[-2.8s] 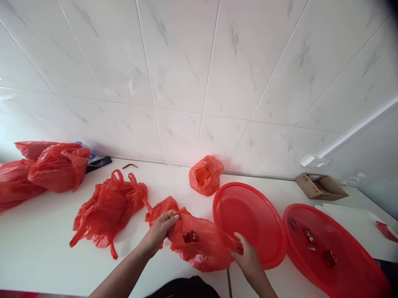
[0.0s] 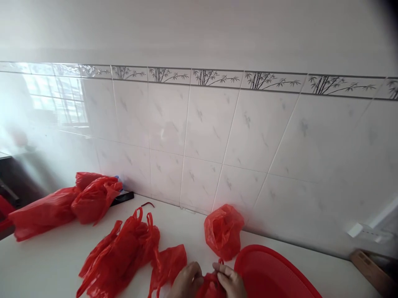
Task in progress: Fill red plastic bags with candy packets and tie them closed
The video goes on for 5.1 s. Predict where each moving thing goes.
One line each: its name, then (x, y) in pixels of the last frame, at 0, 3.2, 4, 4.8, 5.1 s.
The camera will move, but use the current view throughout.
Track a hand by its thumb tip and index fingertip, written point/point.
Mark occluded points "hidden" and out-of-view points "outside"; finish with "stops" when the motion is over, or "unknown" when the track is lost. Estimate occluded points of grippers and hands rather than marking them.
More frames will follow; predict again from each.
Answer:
red plastic bag: (211, 286) (145, 235) stops
red plastic bag: (169, 263) outside outside (207, 283) outside
left hand: (201, 280)/(199, 284) outside outside/(201, 277) (179, 274)/(177, 273) (192, 281)/(187, 284)
right hand: (217, 269)/(213, 264) outside (227, 297)/outside outside outside

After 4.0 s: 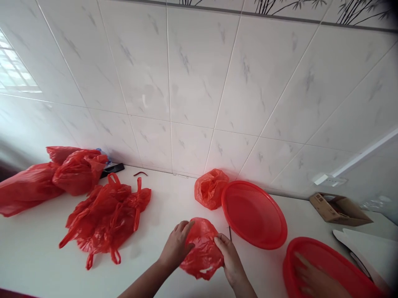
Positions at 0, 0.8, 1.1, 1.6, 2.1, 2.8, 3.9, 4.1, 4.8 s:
red plastic bag: (201, 248) (199, 229) (204, 251) (196, 234) (200, 233) (201, 236) (201, 241) (201, 243) (198, 244)
handful of candy packets: (325, 264) (325, 264) (325, 264) (325, 264) (291, 259) (248, 254) (198, 237) (197, 238) (192, 241)
small red candy packet: hidden hidden hidden hidden outside outside (247, 274) (246, 270) (185, 237)
left hand: (188, 247)/(194, 225) (174, 226)/(172, 226) (186, 230)/(182, 232) (176, 218)/(179, 221) (181, 223)/(186, 225) (182, 226)/(188, 229) (184, 228)/(188, 229) (185, 228)/(188, 230) (183, 230)/(181, 225)
right hand: (216, 236)/(214, 242) (231, 251)/(225, 253) (237, 249)/(232, 245) unknown

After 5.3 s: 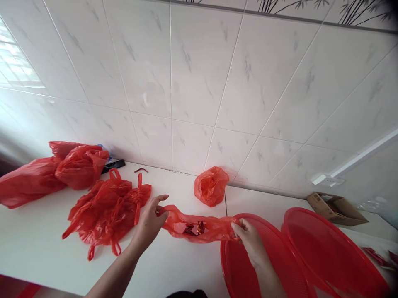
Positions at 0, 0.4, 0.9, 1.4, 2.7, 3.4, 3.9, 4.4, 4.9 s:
red plastic bag: (198, 228) (200, 242) (201, 249) (194, 266) (196, 219) (196, 224) (139, 197) (130, 200) (130, 200)
handful of candy packets: (195, 228) (198, 243) (196, 250) hidden hidden hidden hidden hidden hidden
left hand: (167, 211)/(167, 198) (172, 220)/(183, 209) (190, 229)/(200, 221) (197, 245)/(201, 244) (175, 217)/(174, 220) (190, 237)/(197, 225) (125, 203)/(127, 193) (167, 250)/(175, 227) (168, 249)/(175, 248)
right hand: (232, 223)/(237, 231) (240, 224)/(240, 227) (210, 226)/(204, 222) (203, 223)/(199, 239) (219, 213)/(215, 209) (204, 245)/(202, 239) (196, 274)/(193, 272) (201, 279)/(195, 271) (206, 286)/(200, 275)

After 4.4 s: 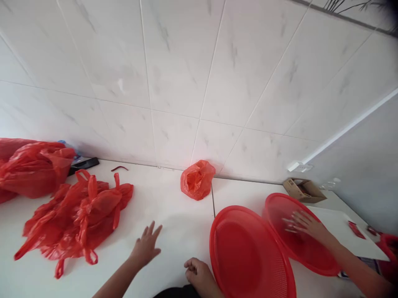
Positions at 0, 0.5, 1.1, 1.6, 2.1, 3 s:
red plastic basket: (302, 233) (302, 233) (302, 233) (301, 222) (317, 208) hidden
red plastic basket: (251, 256) (251, 256) (251, 256) (251, 256) (320, 269) (311, 224)
handful of candy packets: (291, 228) (291, 228) (291, 228) (288, 227) (300, 214) hidden
small red and white candy bar: hidden (288, 214) (288, 214) (288, 216) (299, 198) hidden
left hand: (153, 252)/(160, 227) (153, 250)/(162, 248) (152, 244)/(157, 247) (178, 269)/(183, 255) (229, 264)/(235, 274) (189, 238)/(188, 236)
right hand: (189, 276)/(183, 268) (194, 282)/(188, 272) (288, 237)/(290, 239) (294, 231)/(297, 240) (305, 230)/(308, 234) unknown

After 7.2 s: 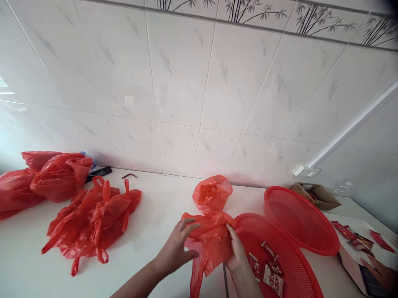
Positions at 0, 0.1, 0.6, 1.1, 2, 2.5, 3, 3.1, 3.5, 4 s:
red plastic bag: (210, 240) (206, 237) (193, 245) (204, 231) (197, 220) (196, 218) (196, 240) (195, 240) (192, 237) (185, 239)
left hand: (192, 249)/(200, 227) (197, 247)/(205, 239) (198, 235)/(196, 231) (179, 221)/(176, 218) (161, 205)/(162, 202) (162, 243)/(167, 242) (169, 229)/(168, 246) (162, 223)/(165, 239) (158, 221)/(161, 224) (162, 219)/(165, 222)
right hand: (226, 222)/(219, 222) (223, 220)/(214, 219) (194, 241)/(195, 240) (226, 218)/(222, 221) (227, 222)/(228, 221) (229, 225)/(228, 225) (226, 226)/(225, 228) (226, 229)/(224, 228) (225, 226)/(222, 226) (211, 237)/(210, 230)

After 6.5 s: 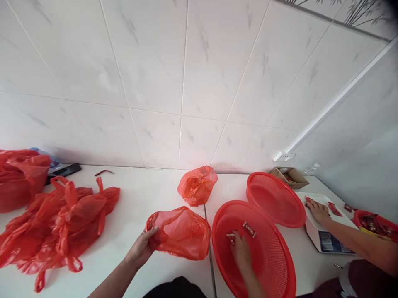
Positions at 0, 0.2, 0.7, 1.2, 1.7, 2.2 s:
handful of candy packets: (232, 238) (231, 228) (179, 233) (178, 237) (178, 237) (176, 239)
small red and white candy bar: (249, 229) (249, 229) (249, 229) (235, 224) (221, 219) (177, 241)
left hand: (162, 227)/(163, 223) (162, 228)/(163, 225) (163, 229)/(165, 225) (162, 232)/(166, 227) (162, 232)/(166, 228) (157, 234)/(161, 229)
right hand: (235, 243)/(232, 233) (229, 232)/(229, 222) (198, 230)/(200, 213) unknown

